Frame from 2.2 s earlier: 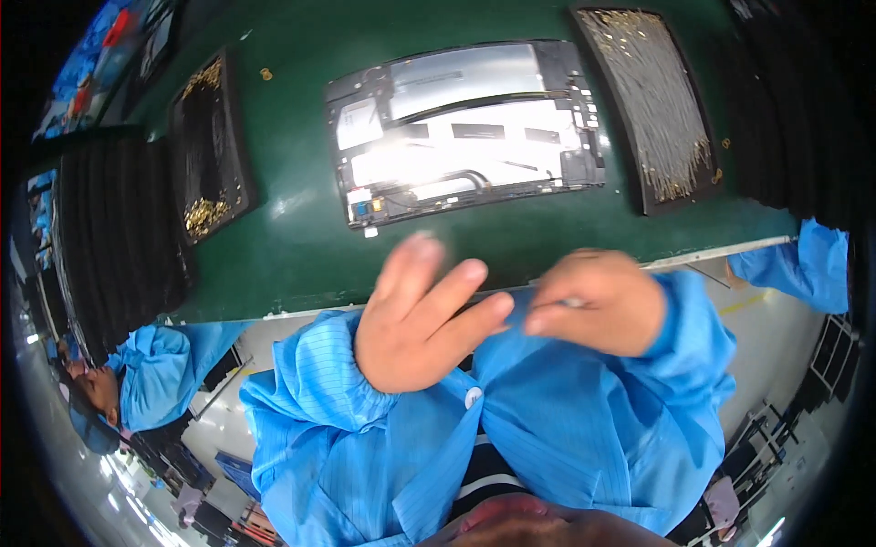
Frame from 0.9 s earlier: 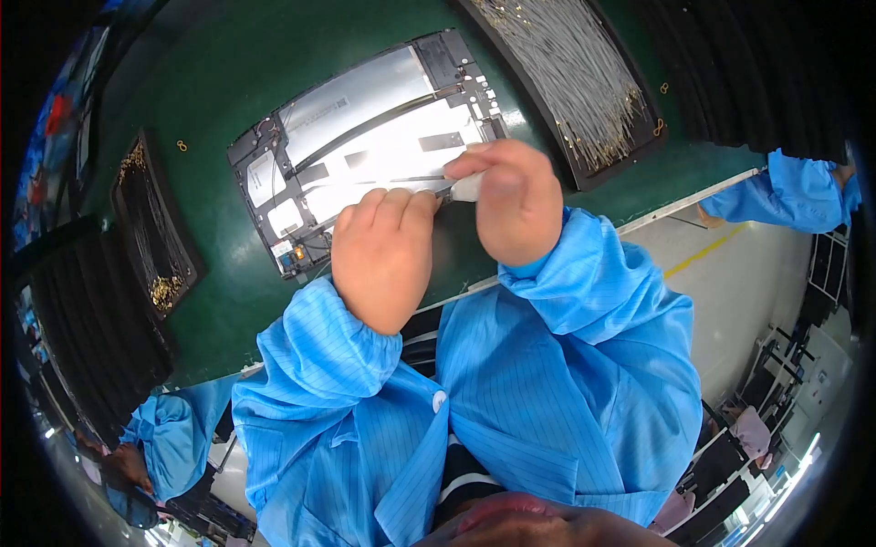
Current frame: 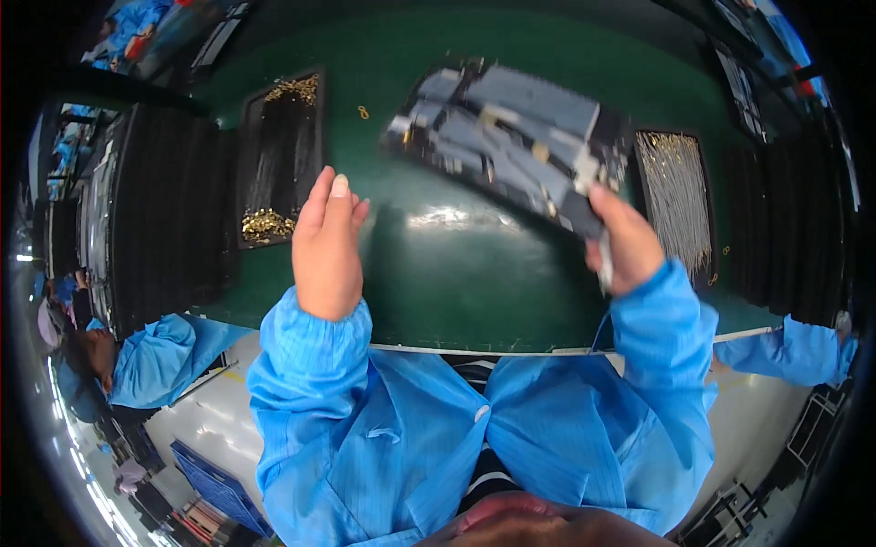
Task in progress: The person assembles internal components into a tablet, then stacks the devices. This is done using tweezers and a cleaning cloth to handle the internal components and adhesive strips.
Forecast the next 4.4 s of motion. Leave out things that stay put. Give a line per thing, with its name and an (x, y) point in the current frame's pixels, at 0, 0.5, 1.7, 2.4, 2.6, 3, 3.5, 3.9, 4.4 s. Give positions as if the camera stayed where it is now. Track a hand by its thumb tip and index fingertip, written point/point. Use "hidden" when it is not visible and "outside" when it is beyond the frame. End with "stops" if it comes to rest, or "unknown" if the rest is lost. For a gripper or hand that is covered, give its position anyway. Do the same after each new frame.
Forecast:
opened tablet chassis: (509, 141) (331, 72) stops
opened tablet chassis: (101, 219) (101, 219) (442, 205) (486, 239) (530, 274) (516, 216) stops
white-wrapped tweezers: (605, 263) (538, 195) (503, 340) (497, 371) (495, 378) (528, 372) (531, 368) (534, 364) (538, 359)
thin black cable: hidden hidden hidden hidden hidden hidden (264, 181) (384, 305) (488, 325)
left hand: (334, 185)/(341, 176) (98, 291)/(85, 306) (431, 285)/(434, 262) (436, 204)/(424, 189) (560, 188)/(541, 158) (294, 169)/(280, 162) (262, 182)/(253, 185) (377, 319)/(374, 305) (472, 329)/(483, 314)
right hand: (598, 189)/(578, 201) (523, 135)/(529, 131) (492, 263)/(483, 251) (518, 310)/(517, 273) (461, 337)/(454, 348) (465, 343)/(464, 344) (482, 333)/(476, 329) (500, 312)/(492, 296) (493, 321)/(487, 331)

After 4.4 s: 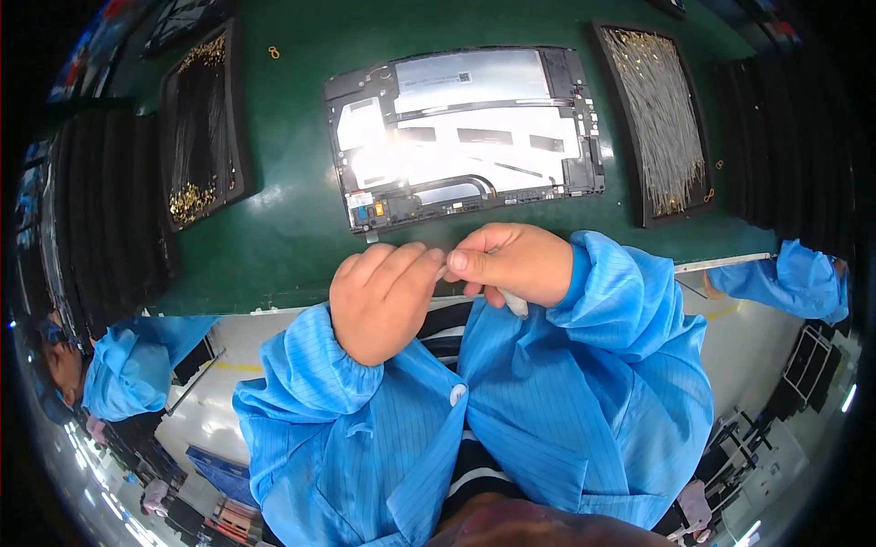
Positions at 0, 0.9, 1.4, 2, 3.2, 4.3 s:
white-wrapped tweezers: (512, 301) (474, 198) (473, 187) (471, 175) hidden (580, 192)
thin black cable: (445, 265) (429, 213) (399, 199) hidden hidden hidden
thin gray cable: hidden hidden hidden hidden (656, 191) (512, 192)
left hand: (427, 273)/(435, 253) (417, 228)/(419, 210) (413, 227)/(412, 209) (416, 283)/(424, 276) (359, 200)/(390, 219) (496, 202)/(502, 186)
right hand: (448, 261)/(446, 273) (510, 168)/(492, 143) (410, 217)/(414, 195) (493, 110)/(480, 100) (655, 203)/(662, 198) (626, 158)/(603, 141)

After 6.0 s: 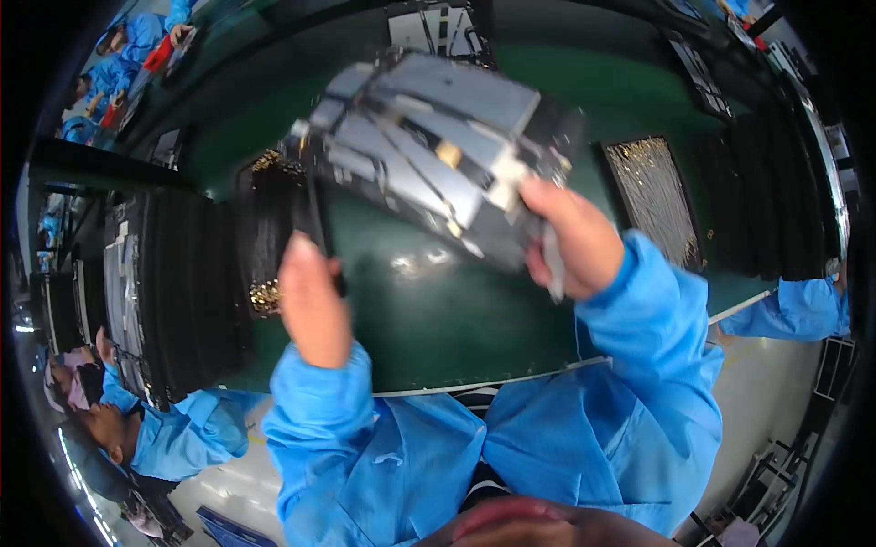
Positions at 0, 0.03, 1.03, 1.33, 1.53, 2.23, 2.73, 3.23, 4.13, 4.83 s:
opened tablet chassis: (431, 148) (408, 131) (215, 118) stops
opened tablet chassis: (438, 30) (438, 30) (401, 36) (386, 45) (374, 46) (446, 219) (488, 256) stops
white-wrapped tweezers: (553, 263) (525, 238) (444, 94) (429, 104) (412, 104) (508, 389) (518, 378) (527, 369) (535, 351) (547, 368)
thin black cable: hidden hidden hidden hidden hidden hidden hidden (283, 216) (436, 314) (459, 343)
left hand: (315, 257)/(321, 245) (332, 263)/(327, 251) (424, 296)/(395, 281) (418, 284)/(392, 274) (417, 285)/(388, 277) (366, 261)/(354, 238) (284, 214)/(274, 215) (283, 221)/(275, 229) (407, 334)/(401, 323) (428, 362)/(424, 350)
right hand: (524, 192)/(502, 226) (495, 157)/(480, 196) (454, 47)/(449, 62) (433, 60)/(429, 77) (422, 53)/(415, 73) (450, 348)/(454, 361) (457, 367)/(455, 359) (463, 369)/(457, 360) (483, 313)/(477, 320) (497, 334)/(489, 336)

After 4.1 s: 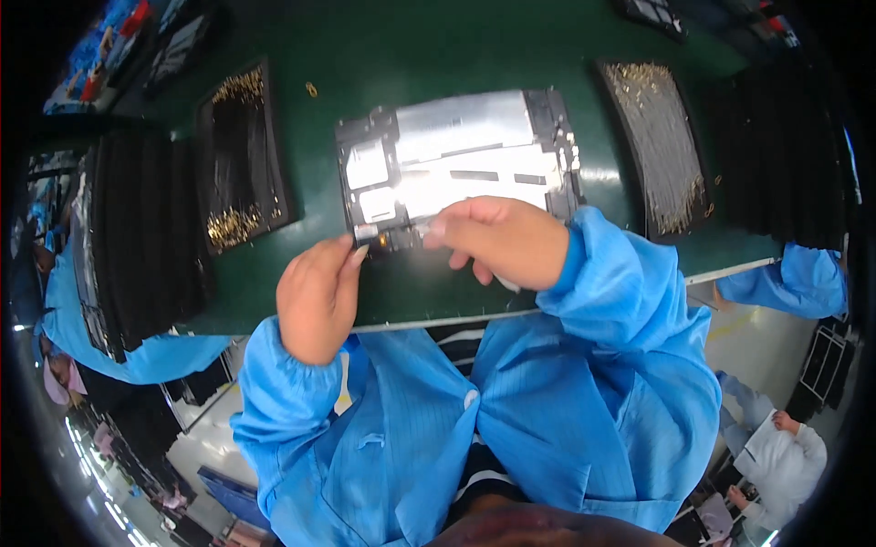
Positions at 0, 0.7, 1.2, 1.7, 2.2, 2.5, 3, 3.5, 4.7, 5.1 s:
white-wrapped tweezers: (506, 282) (523, 305) (502, 291) (455, 230) (474, 122) (485, 55) outside (521, 72) hidden hidden
thin black cable: (387, 232) (417, 269) (437, 252) (422, 244) (420, 243) hidden hidden hidden hidden hidden
left hand: (355, 257)/(348, 243) (381, 291)/(375, 277) (423, 267)/(422, 252) (416, 256)/(414, 243) (413, 261)/(412, 245) (411, 259)/(408, 241) (320, 261)/(331, 258) (378, 287)/(378, 270) (394, 260)/(403, 267) (381, 251)/(406, 261)
right hand: (441, 230)/(438, 242) (461, 258)/(456, 264) (455, 242)/(449, 253) (479, 204)/(465, 188) (419, 235)/(425, 223) (407, 189)/(410, 178) outside (464, 9)/outside (384, 222)/(388, 213) (631, 79)/(633, 79)

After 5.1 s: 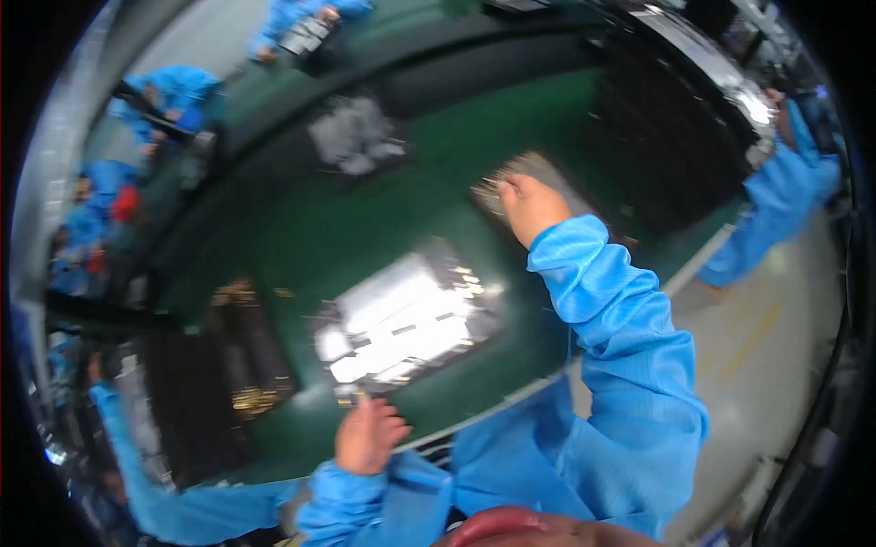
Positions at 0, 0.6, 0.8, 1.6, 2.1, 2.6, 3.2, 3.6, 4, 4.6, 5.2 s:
opened tablet chassis: (400, 321) (400, 321) (400, 321) (400, 321) (400, 321) (400, 321) (400, 321) (400, 321) (400, 321) (391, 323) (355, 143)
opened tablet chassis: (356, 134) (356, 134) (356, 134) (356, 134) (356, 134) (356, 134) (356, 134) (356, 134) (356, 134) (356, 134) (235, 206)
white-wrapped tweezers: hidden hidden hidden hidden hidden hidden (472, 337) (459, 344) (491, 345) (533, 347) (464, 209)
thin gray cable: hidden (595, 264) (596, 259) (530, 279) (455, 407) (467, 401) (446, 354) (446, 354) hidden hidden hidden
left hand: (364, 399)/(388, 402) (425, 390)/(430, 388) (430, 393)/(431, 386) (459, 423)/(452, 399) (442, 419)/(439, 405) (456, 414)/(458, 393) (436, 365)/(437, 355) (435, 369)/(437, 356) (432, 375)/(433, 360) (311, 360)/(327, 362) (238, 241)/(246, 242)
right hand: (503, 185)/(512, 179) (600, 272)/(602, 266) (603, 265)/(605, 260) (538, 296)/(536, 286) (471, 407)/(469, 408) (470, 398)/(476, 410) (482, 309)/(476, 289) (469, 324)/(458, 312) (424, 361)/(428, 349) (480, 308)/(488, 311) (450, 152)/(449, 171)

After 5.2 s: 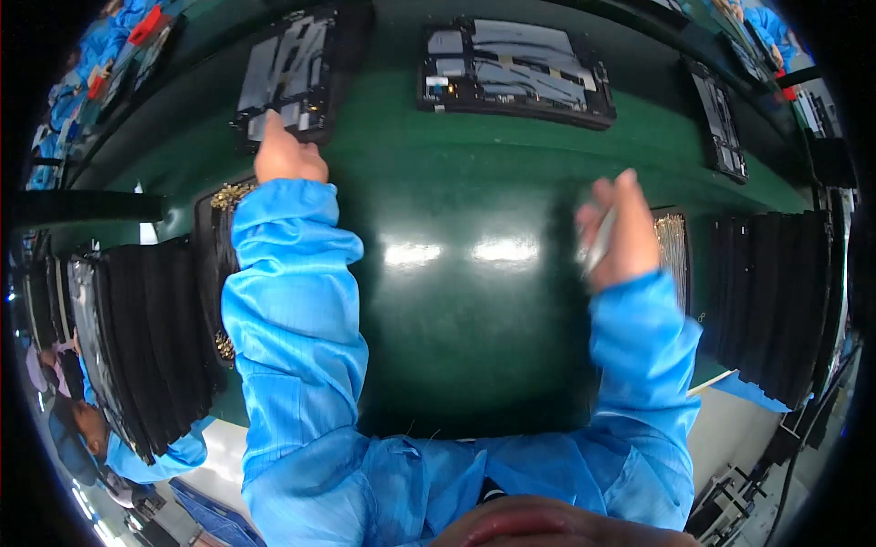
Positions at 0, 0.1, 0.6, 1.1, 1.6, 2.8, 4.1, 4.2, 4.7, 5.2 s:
opened tablet chassis: (290, 75) (289, 69) (247, 43) (476, 349) stops
white-wrapped tweezers: (600, 242) (541, 328) hidden hidden hidden (495, 441) (485, 439) (491, 426) (464, 414) (461, 413)
thin black cable: hidden hidden hidden hidden (248, 248) (240, 296) (444, 403) (434, 391) stops
left hand: (270, 113)/(279, 113) (267, 105)/(274, 109) (225, 101)/(220, 102) (392, 362)/(387, 325) (248, 255)/(243, 254) (239, 301)/(234, 297) (427, 410)/(432, 407) (422, 398)/(425, 394) stops
right hand: (629, 176)/(602, 181) (544, 263)/(531, 261) (499, 307)/(495, 284) (440, 459)/(429, 438) (439, 435)/(435, 411) (471, 401)/(460, 396) (461, 405)/(455, 401) (482, 392)/(473, 370) (481, 407)/(472, 384) (477, 410)/(477, 381)

